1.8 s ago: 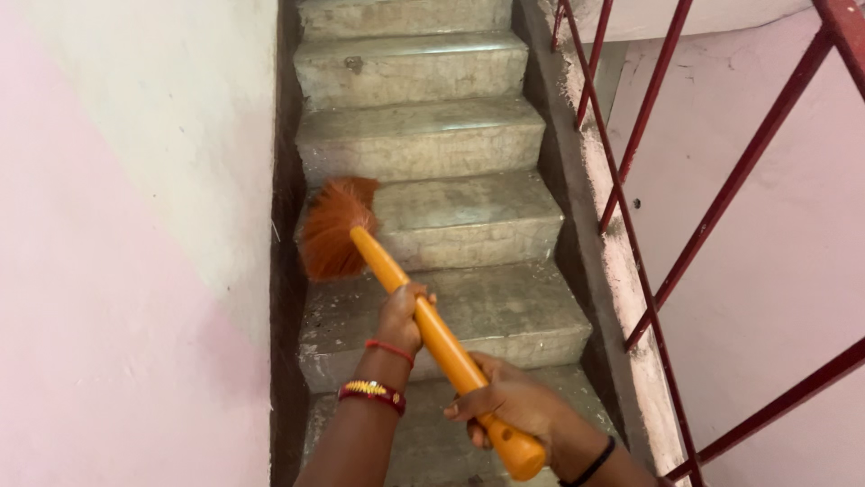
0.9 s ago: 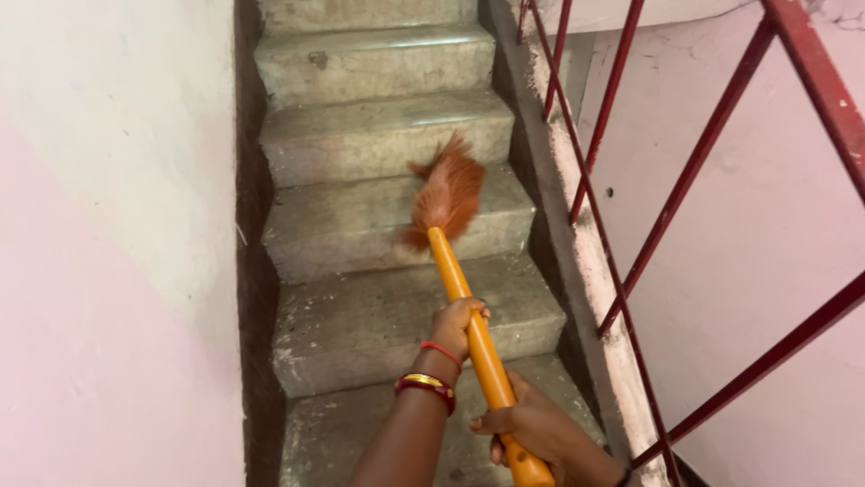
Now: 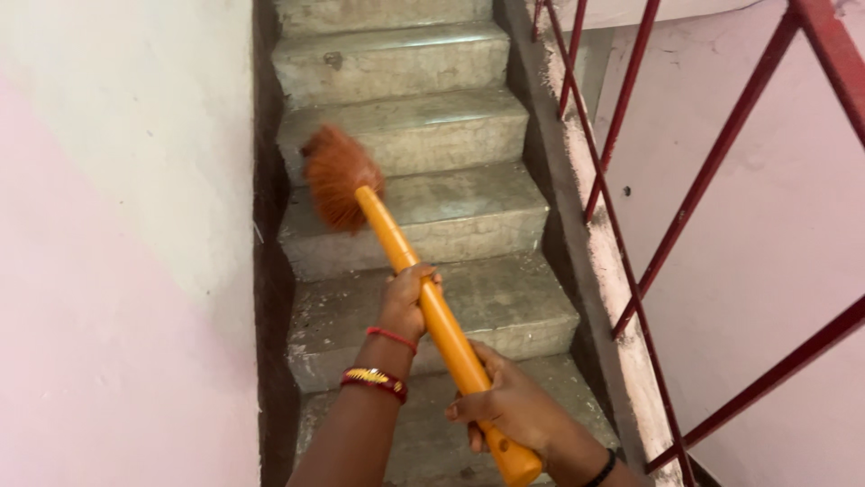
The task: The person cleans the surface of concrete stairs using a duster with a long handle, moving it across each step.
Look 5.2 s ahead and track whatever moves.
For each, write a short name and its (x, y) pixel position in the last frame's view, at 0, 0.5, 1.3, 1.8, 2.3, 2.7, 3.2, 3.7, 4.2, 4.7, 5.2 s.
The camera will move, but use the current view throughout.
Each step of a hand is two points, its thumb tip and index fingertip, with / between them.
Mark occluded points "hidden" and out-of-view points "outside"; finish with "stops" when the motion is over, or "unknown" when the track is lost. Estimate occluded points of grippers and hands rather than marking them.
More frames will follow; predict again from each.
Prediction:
orange-handled duster broom: (399, 250) (509, 265) (379, 302) (430, 238) (481, 274) (406, 298) (421, 252) (515, 261) (442, 289) (413, 259) (501, 252)
left hand: (432, 265)/(424, 269) (533, 282)/(527, 284) (413, 312)/(409, 317) (460, 256)/(455, 258) (505, 296)/(501, 296) (434, 314)/(430, 319) (450, 268)/(447, 271) (537, 281)/(530, 282) (469, 306)/(462, 310) (446, 276)/(438, 278) (528, 277)/(517, 276)
right hand: (453, 412)/(448, 350) (529, 389)/(536, 358) (442, 435)/(434, 389) (470, 409)/(468, 345) (499, 419)/(509, 369) (450, 445)/(447, 384) (474, 406)/(471, 347) (532, 393)/(544, 356) (485, 426)/(484, 377) (482, 418)/(474, 359) (514, 406)/(530, 352)

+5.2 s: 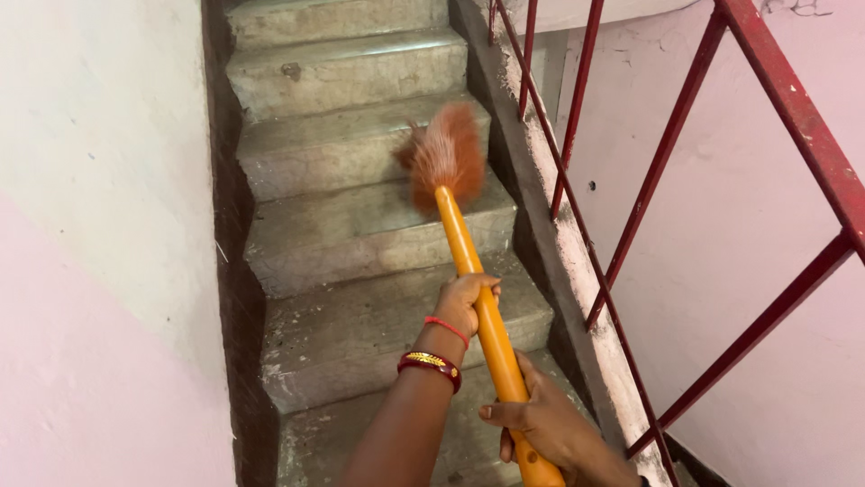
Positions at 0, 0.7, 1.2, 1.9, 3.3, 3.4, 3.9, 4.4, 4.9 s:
orange-handled duster broom: (465, 254) (347, 316) (369, 247) (472, 270) (476, 239) (477, 247) (373, 290) (350, 262) (440, 258)
left hand: (495, 277)/(484, 276) (385, 326)/(380, 328) (411, 262)/(407, 266) (498, 281)/(498, 285) (500, 250)/(501, 253) (500, 260)/(501, 263) (402, 298)/(403, 301) (385, 267)/(386, 269) (466, 270)/(468, 273)
right hand: (480, 410)/(496, 353) (407, 458)/(404, 400) (433, 419)/(434, 346) (512, 389)/(510, 372) (485, 391)/(496, 359) (489, 392)/(496, 365) (420, 434)/(418, 391) (434, 420)/(428, 372) (457, 425)/(472, 382)

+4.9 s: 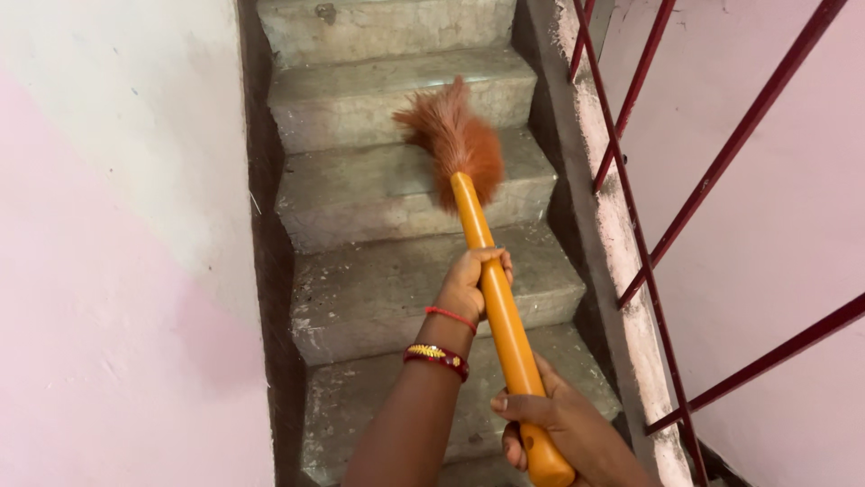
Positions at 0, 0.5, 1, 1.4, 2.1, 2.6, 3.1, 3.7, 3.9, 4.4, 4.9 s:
orange-handled duster broom: (477, 233) (405, 270) (399, 275) (398, 280) (394, 293) (408, 302) (427, 325) (440, 343) (443, 346) (403, 396) (436, 436)
left hand: (498, 247)/(500, 251) (427, 283)/(430, 286) (427, 288)/(429, 292) (426, 294)/(428, 298) (418, 306)/(420, 311) (435, 313)/(436, 315) (452, 326)/(453, 330) (458, 343)/(459, 340) (461, 344)/(462, 340) (426, 377)/(428, 376) (451, 422)/(455, 416)
right hand: (496, 401)/(508, 359) (422, 441)/(438, 387) (426, 443)/(441, 385) (421, 454)/(437, 395) (414, 464)/(436, 410) (442, 477)/(452, 416) outside/(476, 439) outside/(495, 473) outside/(499, 479) outside outside

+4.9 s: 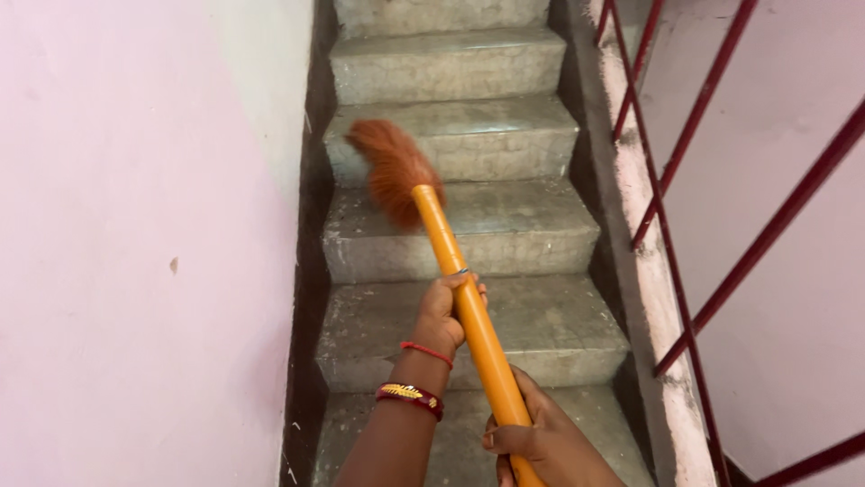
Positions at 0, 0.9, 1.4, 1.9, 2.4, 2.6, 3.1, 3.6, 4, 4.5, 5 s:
orange-handled duster broom: (450, 256) (459, 310) (419, 281) (435, 268) (477, 313) (479, 275) (430, 303) (465, 259) (433, 306) (444, 270) (445, 308)
left hand: (465, 275)/(469, 277) (479, 330)/(479, 333) (455, 296)/(451, 297) (464, 282)/(464, 286) (531, 344)/(519, 347) (527, 309)/(524, 312) (467, 319)/(473, 324) (496, 278)/(498, 280) (467, 322)/(470, 327) (479, 291)/(484, 298) (486, 328)/(488, 334)
right hand: (486, 441)/(486, 368) (486, 458)/(493, 405) (516, 430)/(497, 373) (513, 409)/(501, 350) outside/(595, 417) (617, 481)/(590, 395) (554, 465)/(520, 370) (580, 461)/(567, 362) (557, 472)/(524, 388) (561, 479)/(541, 387) (572, 485)/(549, 407)

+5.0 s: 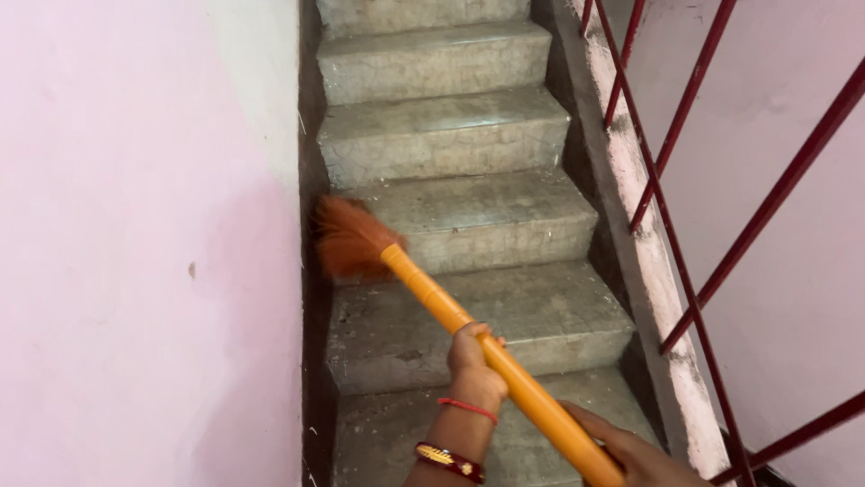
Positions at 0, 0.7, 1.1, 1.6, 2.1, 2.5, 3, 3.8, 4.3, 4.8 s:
orange-handled duster broom: (441, 304) (417, 294) (490, 290) (455, 269) (525, 282) (470, 258) (489, 312) (529, 242) (517, 229) (535, 255)
left hand: (483, 323)/(485, 328) (459, 299)/(457, 300) (581, 311)/(575, 316) (496, 280)/(500, 289) (629, 303)/(641, 328) (520, 269)/(526, 285) (573, 330)/(570, 359) (534, 265)/(539, 270) (520, 247)/(534, 251) (561, 274)/(567, 282)
right hand: (579, 475)/(551, 398) (572, 402)/(520, 326) (758, 479)/(703, 387) (622, 435)/(584, 352) outside/(741, 399) (636, 460)/(615, 368) (699, 474)/(668, 408) (538, 312)/(536, 314) (544, 277)/(527, 286) (546, 337)/(550, 318)

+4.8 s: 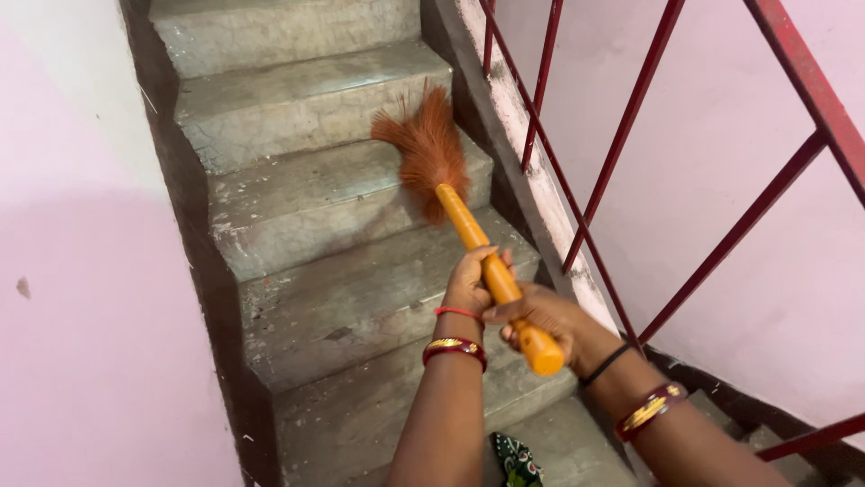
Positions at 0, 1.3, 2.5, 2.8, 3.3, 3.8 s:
orange-handled duster broom: (468, 229) (469, 221) (409, 223) (471, 236) (411, 260) (354, 262)
left hand: (494, 244)/(500, 252) (482, 247)/(485, 251) (436, 251)/(443, 258) (485, 257)/(493, 264) (430, 277)/(441, 283) (384, 278)/(402, 287)
right hand: (490, 316)/(491, 294) (485, 361)/(484, 296) (469, 383)/(453, 307) (493, 361)/(485, 315) (462, 377)/(442, 330) (453, 384)/(420, 337)

